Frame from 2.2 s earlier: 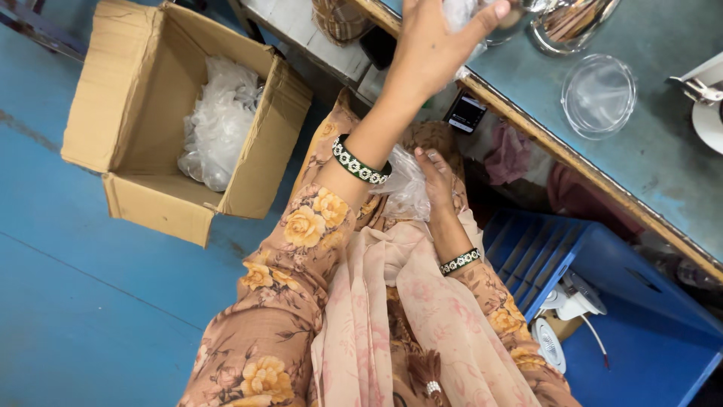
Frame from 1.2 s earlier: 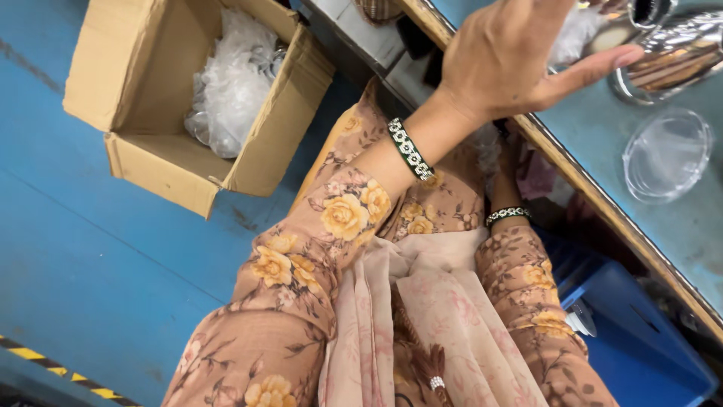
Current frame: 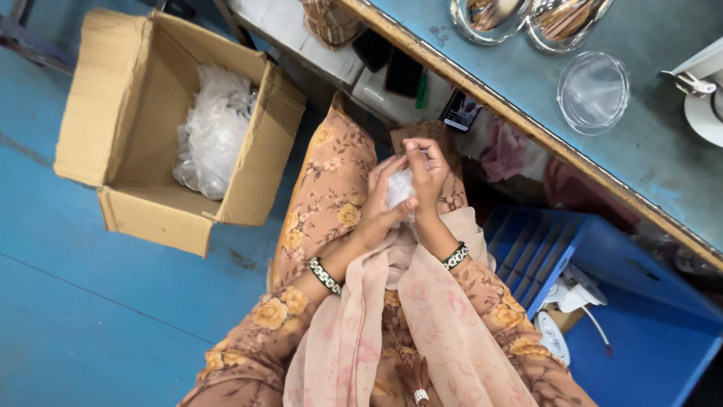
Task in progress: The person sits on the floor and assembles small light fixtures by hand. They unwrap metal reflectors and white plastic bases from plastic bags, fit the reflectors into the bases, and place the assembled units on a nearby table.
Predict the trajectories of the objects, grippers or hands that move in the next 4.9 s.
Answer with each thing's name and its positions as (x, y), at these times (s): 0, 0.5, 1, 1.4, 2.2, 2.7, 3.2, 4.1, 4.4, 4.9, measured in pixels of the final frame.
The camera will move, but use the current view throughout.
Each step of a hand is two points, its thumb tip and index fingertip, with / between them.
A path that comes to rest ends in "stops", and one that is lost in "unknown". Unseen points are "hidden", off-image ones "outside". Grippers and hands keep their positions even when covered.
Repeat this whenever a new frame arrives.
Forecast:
clear plastic bag: (400, 192) (395, 179) (315, 162) (250, 167) hidden hidden hidden hidden hidden hidden
crumpled clear plastic bag: (399, 185) (389, 177) (304, 149) (247, 162) hidden hidden hidden hidden hidden hidden
open cardboard box of plastic bags: (186, 133) (186, 133) (186, 133) (186, 133) (186, 133) (140, 144) (132, 135) (207, 166) stops
left hand: (413, 195)/(402, 157) (402, 179)/(400, 166) (309, 146)/(311, 138) (229, 150)/(237, 151) (231, 145)/(193, 136) (235, 153)/(207, 136) (230, 162)/(226, 160) (271, 163)/(266, 150) (319, 160)/(320, 147) (407, 163)/(414, 143)
right hand: (415, 145)/(409, 144) (420, 160)/(403, 153) (342, 168)/(346, 163) (381, 96)/(389, 98) (366, 95)/(378, 102) (352, 93)/(362, 101) (347, 95)/(354, 97) (458, 142)/(465, 147) (571, 137)/(640, 112) (535, 137)/(625, 92)

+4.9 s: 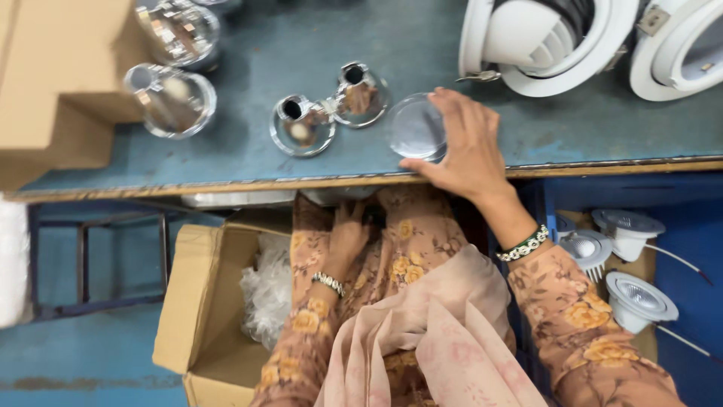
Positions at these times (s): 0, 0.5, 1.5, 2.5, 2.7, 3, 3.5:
clear round lens: (418, 128) (421, 110) hidden (341, 259) (349, 263) (340, 251) (341, 251)
chrome reflector cone: (359, 94) (359, 94) (359, 94) (359, 94) (359, 94) (360, 103) (380, 102)
left hand: (368, 217)/(363, 199) (368, 199)/(362, 185) (398, 252)/(419, 220) (321, 262)/(332, 235) (328, 264)/(339, 238) (321, 253)/(335, 228) (323, 250)/(334, 227)
right hand: (405, 163)/(435, 95) (407, 143)/(440, 77) (433, 302)/(455, 245) (397, 181)/(413, 139) (372, 147)/(394, 80) (346, 129)/(372, 69) (361, 133)/(395, 74)

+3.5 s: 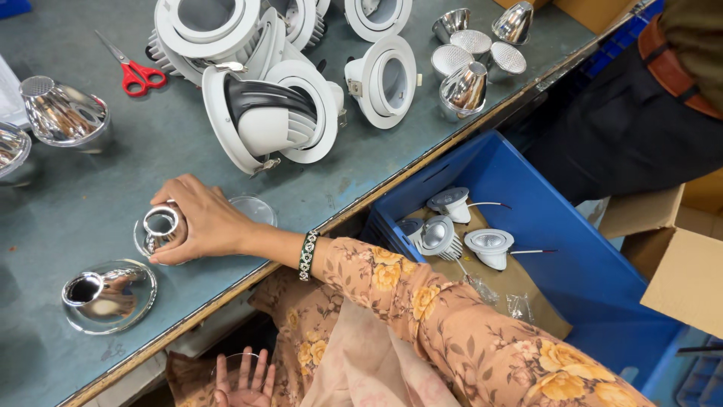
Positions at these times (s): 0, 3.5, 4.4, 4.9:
chrome reflector cone: (163, 228) (268, 332) (262, 337) (267, 344)
right hand: (158, 263)/(158, 202) (268, 337)/(272, 325) (263, 342)/(263, 329) (268, 342)/(265, 328)

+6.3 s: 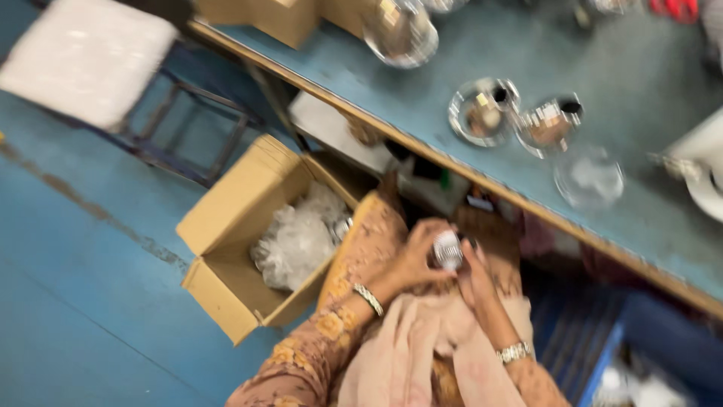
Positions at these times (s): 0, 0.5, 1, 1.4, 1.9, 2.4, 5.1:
clear round lens: hidden (447, 245) (460, 250) (445, 243) (458, 269) (427, 260) hidden
chrome reflector cone: (450, 250) (456, 246) (469, 254) (499, 271) (500, 274) (478, 263) outside
left hand: (449, 278)/(450, 229) (456, 274)/(457, 222) (463, 279)/(463, 227) (435, 238)/(432, 224) (457, 279)/(460, 251) (431, 256)/(437, 230) unknown
right hand: (466, 245)/(458, 235) (469, 243)/(462, 231) (493, 257)/(474, 237) (538, 271)/(492, 247) (542, 272)/(492, 245) (519, 265)/(482, 243) outside

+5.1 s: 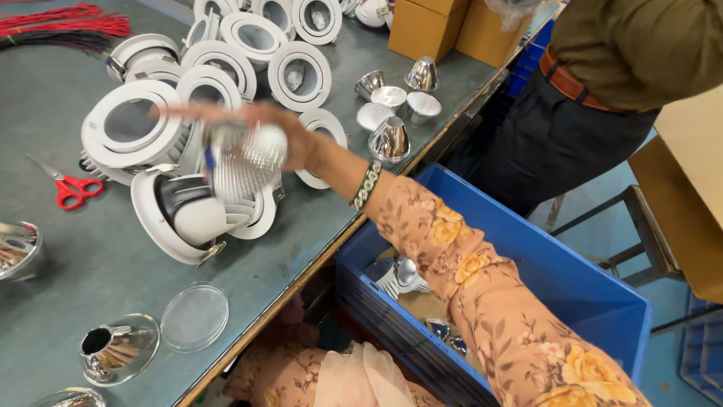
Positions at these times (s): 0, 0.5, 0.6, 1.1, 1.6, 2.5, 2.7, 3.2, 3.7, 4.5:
chrome reflector cone: (243, 158) (368, 81) (321, 116) (293, 269) (270, 396) outside outside outside stops
right hand: (260, 90)/(221, 103) (395, 64)/(337, 48) (352, 85)/(279, 101) (318, 216)/(241, 247) (276, 354)/(254, 382) outside/(243, 395) outside/(239, 398) outside stops

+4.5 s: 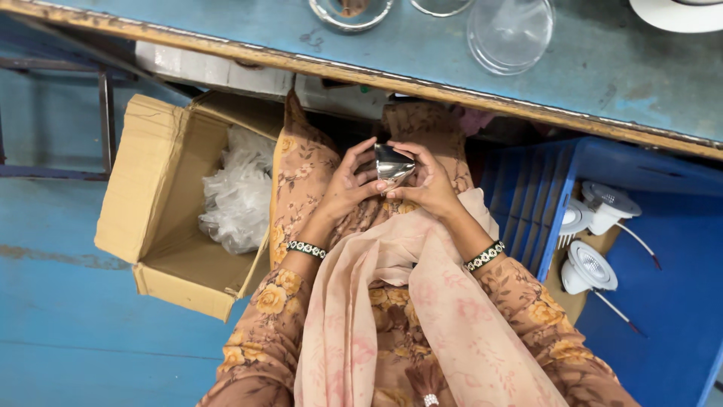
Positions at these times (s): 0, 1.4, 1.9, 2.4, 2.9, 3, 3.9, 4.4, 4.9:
clear round lens: (377, 165) (389, 173) (392, 177) (394, 179) (392, 171) (392, 172) (391, 170) (391, 173) (389, 187)
chrome reflector cone: (393, 165) (389, 171) (392, 174) (394, 177) (392, 168) (392, 168) (389, 165) (391, 173) (389, 188)
left hand: (384, 185)/(373, 139) (396, 186)/(371, 138) (395, 185)/(379, 149) (396, 187)/(379, 158) (395, 181)/(376, 152) (396, 179)/(376, 151) (397, 177)/(376, 144) (397, 180)/(380, 144) (390, 182)/(390, 161)
right hand: (389, 197)/(396, 148) (392, 174)/(392, 149) (395, 176)/(395, 157) (390, 170)/(388, 160) (390, 164)/(394, 156) (392, 163)/(393, 157) (407, 107)/(415, 99) (403, 152)/(399, 142) (401, 182)/(401, 161)

